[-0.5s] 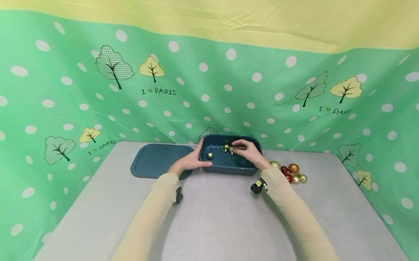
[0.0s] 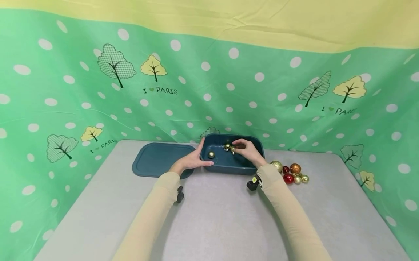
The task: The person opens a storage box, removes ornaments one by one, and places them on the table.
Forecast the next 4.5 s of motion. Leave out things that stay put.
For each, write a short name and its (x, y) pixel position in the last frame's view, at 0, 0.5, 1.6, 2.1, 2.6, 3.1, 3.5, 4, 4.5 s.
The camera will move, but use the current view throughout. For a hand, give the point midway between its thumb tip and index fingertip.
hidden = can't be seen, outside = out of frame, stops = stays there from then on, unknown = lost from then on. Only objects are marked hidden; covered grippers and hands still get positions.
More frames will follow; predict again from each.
small glittery gold ornament: (233, 149) (232, 151) (230, 151) (234, 155) (245, 156) (257, 158) (266, 160) (284, 162) (279, 176)
right hand: (231, 148) (229, 151) (227, 150) (231, 154) (243, 156) (256, 158) (266, 160) (284, 161) (295, 166)

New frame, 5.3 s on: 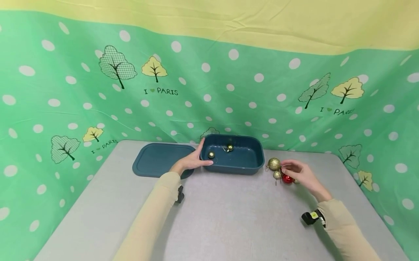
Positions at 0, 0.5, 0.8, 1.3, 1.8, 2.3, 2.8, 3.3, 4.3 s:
right hand: (280, 168) (263, 162) (251, 158) (232, 156) (216, 156) (205, 155) (206, 154) (209, 157) (211, 149)

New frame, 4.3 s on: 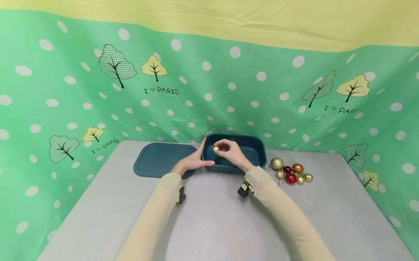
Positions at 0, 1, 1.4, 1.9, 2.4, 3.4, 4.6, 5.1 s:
small matte gold ornament: (216, 149) (236, 154) (248, 157) (260, 161) (271, 167) (274, 170) (270, 173) (271, 173)
right hand: (212, 149) (233, 153) (245, 157) (258, 160) (269, 167) (273, 171) (268, 173) (259, 169)

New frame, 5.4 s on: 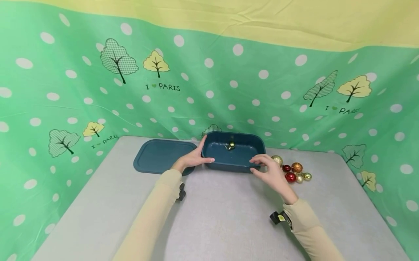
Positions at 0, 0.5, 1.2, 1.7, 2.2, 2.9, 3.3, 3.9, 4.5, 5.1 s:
small shiny gold ornament: (232, 145) (232, 145) (232, 145) (232, 145) (232, 145) (230, 148) (227, 152) stops
right hand: (249, 166) (236, 164) (229, 153) (228, 146) (231, 143) (228, 146) (225, 151) (224, 155) (223, 154) (221, 151)

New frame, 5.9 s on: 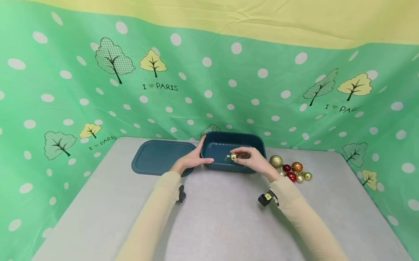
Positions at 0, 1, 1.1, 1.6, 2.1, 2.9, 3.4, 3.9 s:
small shiny gold ornament: (233, 156) (256, 162) (258, 163) (274, 166) (295, 174) (289, 180) (287, 182) (284, 183)
right hand: (231, 157) (254, 163) (256, 164) (274, 167) (295, 175) (288, 182) (286, 184) (284, 186)

